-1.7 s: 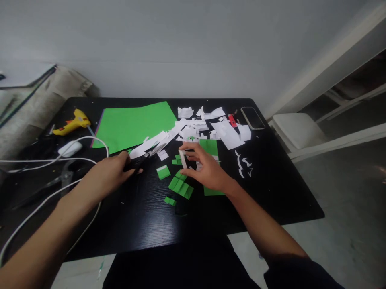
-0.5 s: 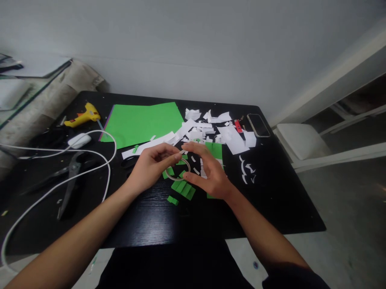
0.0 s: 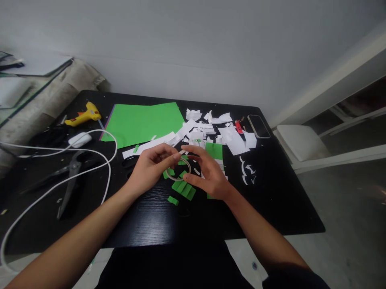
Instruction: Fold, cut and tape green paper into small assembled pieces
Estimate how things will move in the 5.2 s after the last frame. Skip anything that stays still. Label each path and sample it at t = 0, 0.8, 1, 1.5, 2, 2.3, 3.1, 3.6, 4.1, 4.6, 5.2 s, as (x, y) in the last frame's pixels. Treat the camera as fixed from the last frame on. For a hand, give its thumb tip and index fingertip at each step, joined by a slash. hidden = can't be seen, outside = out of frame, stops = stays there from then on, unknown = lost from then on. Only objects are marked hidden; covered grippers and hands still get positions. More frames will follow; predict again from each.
roll of tape: (179, 167) (179, 168) (187, 158) (191, 156) stops
small green paper piece: (169, 173) (166, 171) (166, 171) (174, 171) (183, 160) (183, 162) (183, 164) (182, 164) (183, 165) (184, 162) (184, 167)
left hand: (181, 156)/(179, 159) (167, 176)/(162, 163) (166, 174)/(161, 161) (174, 170)/(169, 155) (181, 162)/(171, 152) (180, 163)/(173, 155) (178, 163)/(176, 168) (178, 163)/(177, 167) (179, 164)/(177, 168) (174, 161)/(169, 168) (181, 165)/(180, 169)
right hand: (182, 178)/(182, 147) (175, 177)/(171, 150) (182, 166)/(181, 144) (174, 172)/(172, 170) (179, 164)/(184, 162) (179, 164)/(182, 161) (182, 161)/(184, 161) (182, 163)/(184, 162) (181, 160)/(182, 163) (186, 157)/(185, 160) (184, 160)/(184, 165)

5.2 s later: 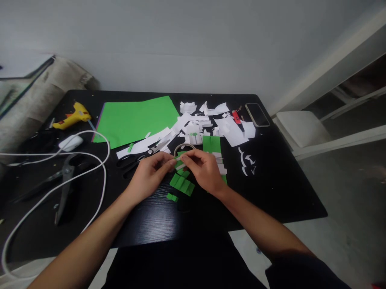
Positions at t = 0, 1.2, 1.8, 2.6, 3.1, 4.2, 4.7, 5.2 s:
small green paper piece: (180, 163) (178, 159) (178, 163) (178, 163) (178, 162) (175, 157) (174, 155) (183, 161)
left hand: (177, 161)/(176, 165) (174, 162)/(174, 165) (175, 166)/(177, 170) (175, 166)/(177, 169) (175, 166)/(175, 169) (169, 159)/(167, 164) (168, 156)/(167, 162) (177, 163)/(176, 163)
right hand: (179, 156)/(180, 161) (183, 157)/(180, 157) (180, 162)/(175, 163) (181, 162)/(175, 165) (181, 162)/(175, 163) (195, 146)/(194, 150) (187, 151)/(183, 149) (179, 166)/(178, 155)

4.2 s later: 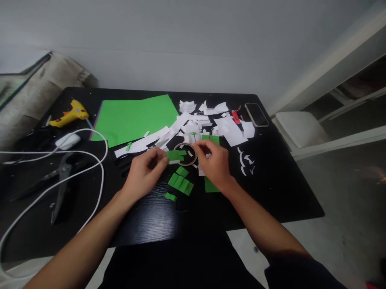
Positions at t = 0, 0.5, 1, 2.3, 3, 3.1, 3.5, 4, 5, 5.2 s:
small green paper piece: (174, 157) (173, 154) (181, 160) (179, 161) (178, 161) (178, 161) (177, 162) (179, 161) (181, 154) (178, 154)
left hand: (168, 158)/(166, 163) (166, 155)/(165, 161) (176, 162)/(175, 162) (174, 162)/(175, 163) (175, 164)/(178, 164) (174, 164)/(178, 164) (171, 161)/(172, 165) (176, 161)/(176, 162) (163, 154)/(164, 155) (169, 156)/(170, 155)
right hand: (193, 145)/(192, 149) (186, 150)/(182, 149) (178, 165)/(177, 154) (180, 162)/(178, 163) (180, 163)/(177, 166) (180, 163)/(177, 166) (181, 161)/(179, 162) (179, 161)/(178, 163) (185, 150)/(186, 152) (185, 151)/(185, 152)

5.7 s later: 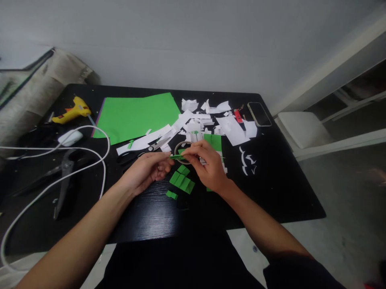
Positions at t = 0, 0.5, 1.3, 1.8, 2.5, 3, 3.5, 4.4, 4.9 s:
small green paper piece: (177, 157) (174, 155) (162, 143) (179, 161) (173, 158) (177, 160) stops
creased green paper strip: (182, 182) (182, 182) (180, 172) (192, 153) (187, 148) (181, 149) stops
left hand: (173, 155)/(172, 164) (172, 158)/(167, 159) (158, 147)/(155, 149) (175, 160)/(172, 166) (168, 156)/(165, 163) stops
right hand: (186, 154)/(182, 157) (190, 152)/(186, 149) (175, 172)/(180, 167) (187, 148)/(199, 151) (188, 152)/(183, 147) (184, 163)/(176, 150) stops

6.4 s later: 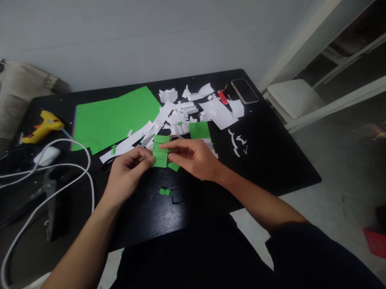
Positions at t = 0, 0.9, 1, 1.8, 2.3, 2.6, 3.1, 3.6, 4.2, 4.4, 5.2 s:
small green paper piece: (160, 158) (162, 158) (162, 158) (164, 151) (167, 150) (167, 153) (168, 156) (159, 154) stops
creased green paper strip: (161, 144) (163, 144) (163, 144) (166, 147) (169, 148) (168, 152) (166, 161) (171, 150) (169, 159) (169, 162) (166, 161)
left hand: (157, 157)/(152, 163) (157, 159)/(151, 165) (157, 158)/(151, 164) (161, 158)/(159, 159) (162, 158)/(163, 157) (160, 157)/(161, 161) (163, 157)/(165, 160) (162, 158)/(157, 150) (161, 159)/(156, 150) (162, 159)/(160, 153) (162, 158)/(160, 159)
right hand: (169, 157)/(155, 149) (165, 162)/(158, 147) (165, 161)/(159, 147) (162, 157)/(182, 139) (162, 158)/(169, 144) (161, 163)/(165, 149) (162, 155)/(170, 153) (165, 151)/(174, 145) (162, 162)/(171, 153) (159, 168)/(166, 160) (156, 166)/(163, 165)

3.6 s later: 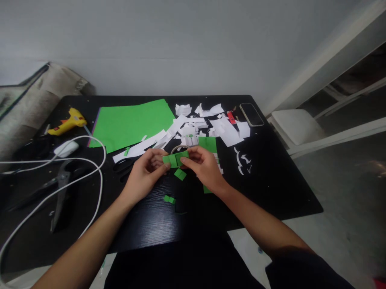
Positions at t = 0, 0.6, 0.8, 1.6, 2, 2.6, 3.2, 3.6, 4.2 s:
small green paper piece: (170, 161) (168, 164) (168, 164) (168, 163) (164, 162) (164, 161) (160, 158) (156, 155) (157, 155)
creased green paper strip: (182, 159) (179, 167) (178, 170) (176, 168) (172, 171) (174, 172) (170, 169) stops
folded white paper piece: (189, 140) (189, 140) (189, 140) (189, 140) (189, 140) (189, 140) (190, 140) (193, 123) (179, 154)
left hand: (173, 165)/(169, 157) (172, 166)/(168, 157) (173, 166)/(170, 161) (172, 165)/(170, 166) (172, 164)/(170, 166) (176, 165)/(172, 168) (170, 160)/(159, 152) (165, 157)/(155, 149) (168, 160)/(154, 148)
right hand: (177, 159)/(185, 155) (172, 169)/(181, 162) (168, 174)/(175, 167) (167, 172)/(172, 172) (165, 174)/(173, 175) (166, 172)/(173, 176) (194, 144)/(190, 139) (197, 123)/(198, 115) (178, 155)/(183, 154)

